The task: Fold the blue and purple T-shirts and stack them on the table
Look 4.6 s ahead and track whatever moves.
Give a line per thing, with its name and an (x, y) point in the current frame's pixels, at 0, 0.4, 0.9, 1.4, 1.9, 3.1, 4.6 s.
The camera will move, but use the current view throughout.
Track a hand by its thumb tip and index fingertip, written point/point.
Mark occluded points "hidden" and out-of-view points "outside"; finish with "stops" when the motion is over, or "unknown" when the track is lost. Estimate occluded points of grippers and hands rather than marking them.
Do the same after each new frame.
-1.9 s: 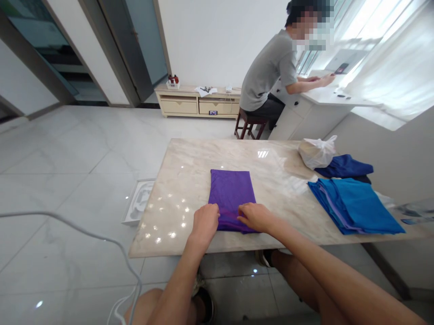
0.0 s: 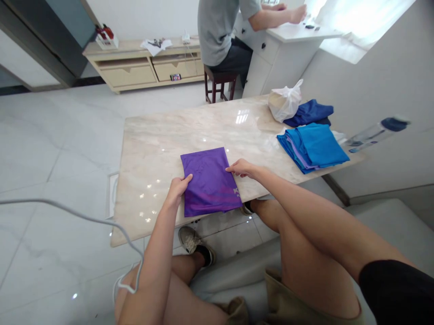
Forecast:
dark purple T-shirt: (209, 182) (206, 174) (204, 161) (214, 183) (215, 183) (143, 201) (130, 185)
left hand: (197, 173)/(194, 179) (187, 164)/(184, 167) (178, 161)/(169, 169) (186, 174)/(183, 177) (194, 174)/(190, 174) (167, 192)/(157, 183) (169, 312)/(144, 295)
right hand: (222, 171)/(230, 172) (223, 152)/(228, 155) (230, 127)/(234, 135) (239, 146)/(237, 146) (239, 149)/(237, 151) (219, 163)/(219, 166) (305, 241)/(294, 216)

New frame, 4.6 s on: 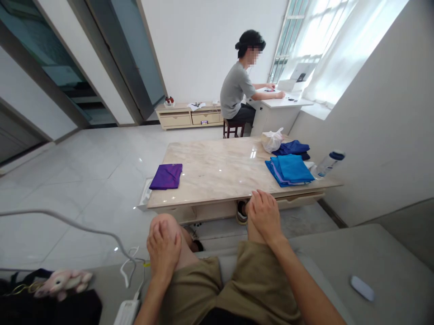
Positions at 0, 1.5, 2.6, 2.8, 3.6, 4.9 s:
left hand: (174, 234)/(165, 221) (184, 227)/(178, 214) (183, 227)/(177, 215) (183, 228)/(177, 215) (183, 227)/(177, 215) (188, 225)/(178, 210)
right hand: (251, 202)/(250, 192) (251, 226)/(260, 213) (251, 225)/(260, 213) (251, 225)/(259, 213) (252, 226)/(260, 214) (280, 197)/(280, 192)

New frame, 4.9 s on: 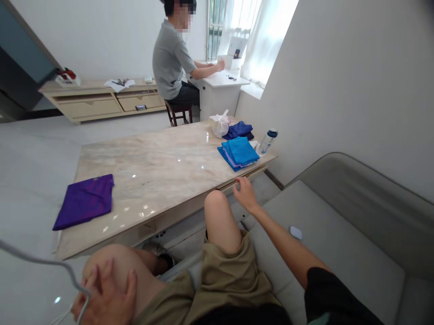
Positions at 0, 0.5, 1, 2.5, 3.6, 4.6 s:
bright blue T-shirt: (241, 150) (242, 148) (199, 144) (143, 280) (142, 263) (169, 166)
left hand: (127, 270)/(106, 256) (125, 270)/(107, 257) (126, 278)/(111, 264) (136, 263)/(152, 267) outside (129, 224)/(132, 224)
right hand: (235, 187)/(234, 181) (239, 158)/(240, 160) (227, 128)/(228, 130) (155, 260)/(160, 244) (229, 201)/(230, 199) (206, 185)/(207, 186)

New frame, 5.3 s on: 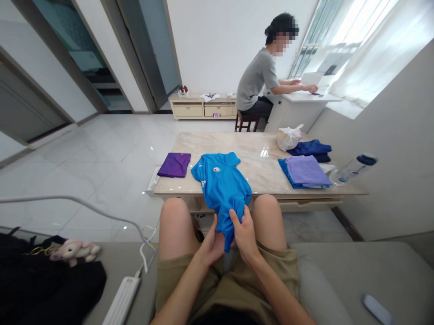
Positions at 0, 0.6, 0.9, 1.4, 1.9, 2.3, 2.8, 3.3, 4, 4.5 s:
bright blue T-shirt: (224, 188) (222, 187) (217, 180) (223, 181) (232, 97) (224, 154) (227, 157) stops
left hand: (220, 212)/(235, 216) (220, 201)/(218, 205) (184, 173)/(169, 184) (184, 151)/(173, 153) (177, 84)/(172, 89) (199, 167)/(195, 168) (189, 188)/(189, 193) (181, 216)/(175, 202) (204, 232)/(200, 212) (209, 230)/(205, 211)
right hand: (231, 208)/(234, 201) (227, 214)/(228, 200) (258, 168)/(254, 167) (260, 140)/(265, 146) (286, 57)/(287, 63) (247, 171)/(245, 172) (249, 184)/(249, 188) (256, 206)/(256, 195) (257, 217)/(258, 201) (257, 217)/(256, 199)

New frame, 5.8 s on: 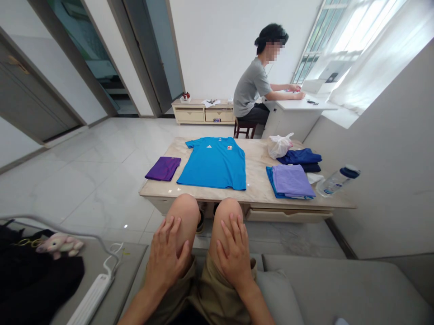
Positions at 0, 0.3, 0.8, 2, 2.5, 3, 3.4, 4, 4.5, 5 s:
bright blue T-shirt: (215, 163) (215, 163) (215, 163) (215, 163) (215, 163) (215, 163) (215, 163) (217, 158) (217, 154) (217, 170)
left hand: (184, 239)/(179, 217) (185, 239)/(183, 218) (187, 239)/(186, 217) (163, 235)/(163, 244) unknown
right hand: (223, 240)/(222, 220) (220, 240)/(217, 219) (213, 236)/(209, 216) (256, 248)/(257, 253) unknown

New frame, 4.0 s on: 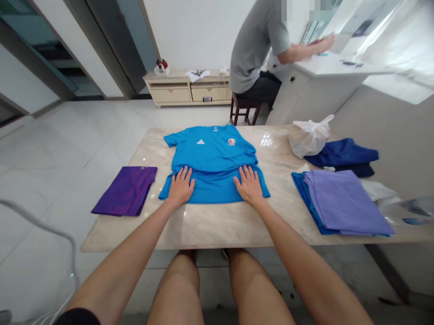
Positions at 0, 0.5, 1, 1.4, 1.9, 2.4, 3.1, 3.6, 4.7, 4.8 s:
bright blue T-shirt: (214, 164) (214, 156) (217, 189) (219, 192) (218, 186) (215, 194) (215, 192) (216, 194) (218, 198) (217, 197)
left hand: (192, 179)/(190, 169) (197, 167)/(193, 158) (195, 219)/(190, 202) (191, 210)/(188, 195) (192, 193)/(185, 179) (188, 225)/(184, 207) (181, 225)/(184, 209) (182, 225)/(185, 208) (182, 222)/(187, 210) (182, 221)/(187, 210)
right hand: (233, 178)/(239, 168) (234, 165)/(240, 155) (246, 214)/(251, 197) (246, 206)/(249, 192) (239, 192)/(243, 179) (242, 222)/(247, 205) (253, 212)/(254, 197) stops

